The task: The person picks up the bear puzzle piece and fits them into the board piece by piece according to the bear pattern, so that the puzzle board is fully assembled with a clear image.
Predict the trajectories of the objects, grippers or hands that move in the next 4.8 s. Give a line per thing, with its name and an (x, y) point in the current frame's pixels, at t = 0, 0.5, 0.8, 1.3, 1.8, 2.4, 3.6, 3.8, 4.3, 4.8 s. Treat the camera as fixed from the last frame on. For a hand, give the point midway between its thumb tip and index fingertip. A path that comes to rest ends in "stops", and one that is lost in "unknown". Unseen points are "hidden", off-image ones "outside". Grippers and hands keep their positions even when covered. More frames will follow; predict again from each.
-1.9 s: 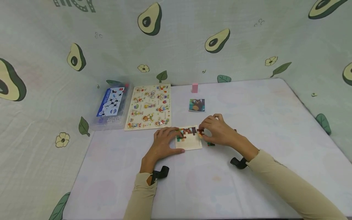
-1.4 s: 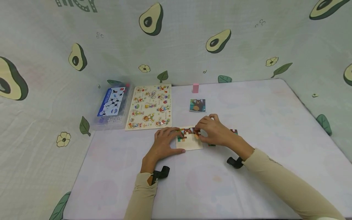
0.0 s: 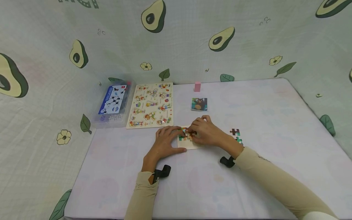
dark brown and purple puzzle piece: (235, 132) (235, 132) (235, 132) (235, 132) (235, 132) hidden (236, 130) (237, 129) (232, 127) (225, 128)
right hand: (192, 135) (191, 136) (190, 137) (190, 138) (192, 138) (225, 131) (241, 132) (241, 131) (237, 130) (229, 130)

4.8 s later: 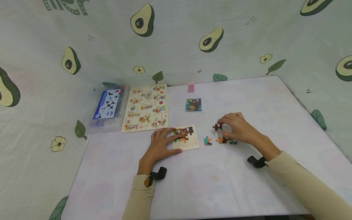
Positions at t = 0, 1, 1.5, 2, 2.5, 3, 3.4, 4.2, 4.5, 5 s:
dark brown and purple puzzle piece: (218, 127) (208, 129) (203, 131) (200, 131) (196, 133) (192, 134) (190, 135) stops
right hand: (222, 129) (212, 131) (206, 133) (203, 133) (199, 134) (194, 136) (192, 137) (193, 138) (194, 138) (192, 139)

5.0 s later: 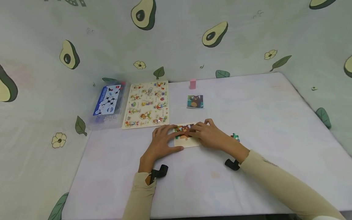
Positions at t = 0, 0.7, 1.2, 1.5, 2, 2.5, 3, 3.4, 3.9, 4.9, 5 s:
teal and orange corner puzzle piece: (210, 140) (210, 140) (210, 140) (211, 139) (210, 139) (209, 139) (206, 137) (201, 136) (196, 137) (188, 139) (187, 139)
left hand: (184, 141) (186, 141) (191, 142) (191, 141) (186, 141) (184, 141) (183, 141) unknown
right hand: (193, 137) (206, 131) (220, 135) (215, 140) (213, 142) (213, 141) (210, 140) (205, 138) (199, 138) (189, 140) (188, 140)

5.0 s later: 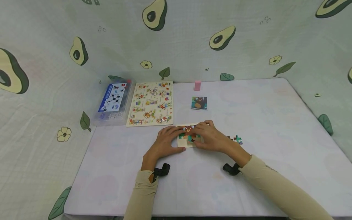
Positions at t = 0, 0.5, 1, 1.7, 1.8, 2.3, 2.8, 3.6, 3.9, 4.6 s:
teal and orange corner puzzle piece: (191, 139) (187, 139) (184, 140) stops
right hand: (193, 140) (189, 141) (187, 142) (185, 145) (186, 145) (197, 139) (223, 138) (231, 141) (231, 141) (228, 139)

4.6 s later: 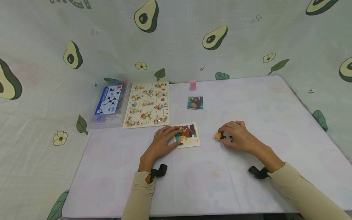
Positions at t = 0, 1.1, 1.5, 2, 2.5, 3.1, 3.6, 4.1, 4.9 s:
orange and brown bear belly puzzle piece: (219, 136) (208, 137) (203, 138) (198, 139) (194, 139) (190, 140) (187, 140) stops
right hand: (223, 138) (210, 139) (205, 139) (200, 141) (197, 141) (193, 142) (189, 142) (187, 142) (188, 145)

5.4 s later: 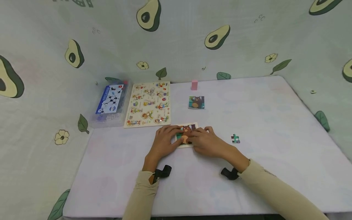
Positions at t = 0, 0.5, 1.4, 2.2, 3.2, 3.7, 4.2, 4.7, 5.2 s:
teal and purple corner puzzle piece: (235, 139) (236, 139) (236, 139) (234, 139) (226, 139) (222, 139) (218, 138) (211, 137) (207, 137)
right hand: (192, 145) (217, 139) (239, 141) (237, 141) (229, 141) (225, 141) (221, 140) (215, 138) (210, 139)

